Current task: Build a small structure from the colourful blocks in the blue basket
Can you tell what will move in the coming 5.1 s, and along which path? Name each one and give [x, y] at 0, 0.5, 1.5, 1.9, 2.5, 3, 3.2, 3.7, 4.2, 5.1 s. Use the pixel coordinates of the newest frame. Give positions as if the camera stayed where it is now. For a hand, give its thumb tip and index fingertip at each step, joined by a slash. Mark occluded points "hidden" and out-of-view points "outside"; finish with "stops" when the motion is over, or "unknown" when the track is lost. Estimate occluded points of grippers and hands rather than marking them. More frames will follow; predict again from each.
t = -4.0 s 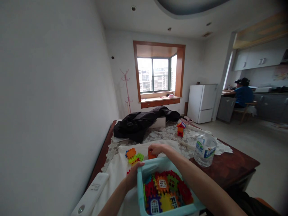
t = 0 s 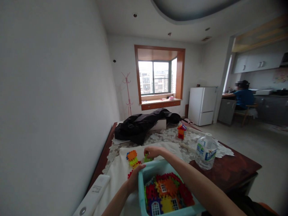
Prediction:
green window block: [148, 158] [146, 143] [165, 185] stops
orange gear-edged block: [132, 155] [132, 155] [132, 155] [132, 155] [148, 152] [153, 153] [154, 153] [152, 150] [150, 148] [156, 158]
left hand: [146, 164]/[152, 169] [145, 166]/[154, 169] [142, 161]/[139, 155] [138, 160]/[136, 154] [141, 173]/[142, 156] [142, 186]/[144, 160] [145, 177]/[145, 158] [143, 175]/[145, 158] [146, 171]/[148, 158] [146, 169]/[156, 170]
right hand: [149, 159]/[146, 157] [146, 142]/[147, 138] [148, 156]/[146, 157] [150, 163]/[144, 154] [152, 165]/[146, 156] unknown

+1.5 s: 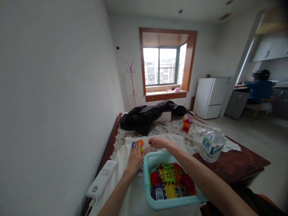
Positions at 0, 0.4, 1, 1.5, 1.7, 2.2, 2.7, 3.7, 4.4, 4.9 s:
orange gear-edged block: [140, 143] [140, 143] [154, 145] [158, 145] [160, 146] [156, 142] [154, 140] [160, 150] [191, 187] [191, 187]
left hand: [146, 150]/[142, 144] [142, 148]/[140, 143] [145, 161]/[146, 145] [146, 171]/[147, 149] [148, 165]/[149, 148] [147, 163]/[148, 148] [149, 159]/[151, 148] [150, 158]/[159, 159] stops
right hand: [151, 146]/[149, 147] [153, 152]/[147, 144] [155, 154]/[150, 145] unknown

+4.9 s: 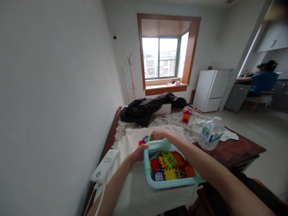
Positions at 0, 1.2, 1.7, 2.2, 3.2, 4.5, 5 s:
lime green window block: [152, 138] [161, 160] stops
purple window block: [145, 139] [145, 139] [145, 139] hidden hidden [172, 176] [172, 176]
red gear-edged block: [141, 143] [141, 143] [141, 143] [141, 143] [141, 143] [141, 143] [149, 137]
yellow gear-edged block: hidden [138, 144] [138, 144] [138, 144] [138, 144] [140, 145] [143, 140]
left hand: [149, 146]/[159, 148] [150, 146]/[158, 144] [149, 147]/[158, 147] [148, 145]/[156, 148] [147, 144]/[156, 149] [143, 139]/[142, 138] [147, 144]/[146, 135]
right hand: [156, 143]/[152, 141] [149, 128]/[150, 134] [153, 144]/[147, 141] unknown

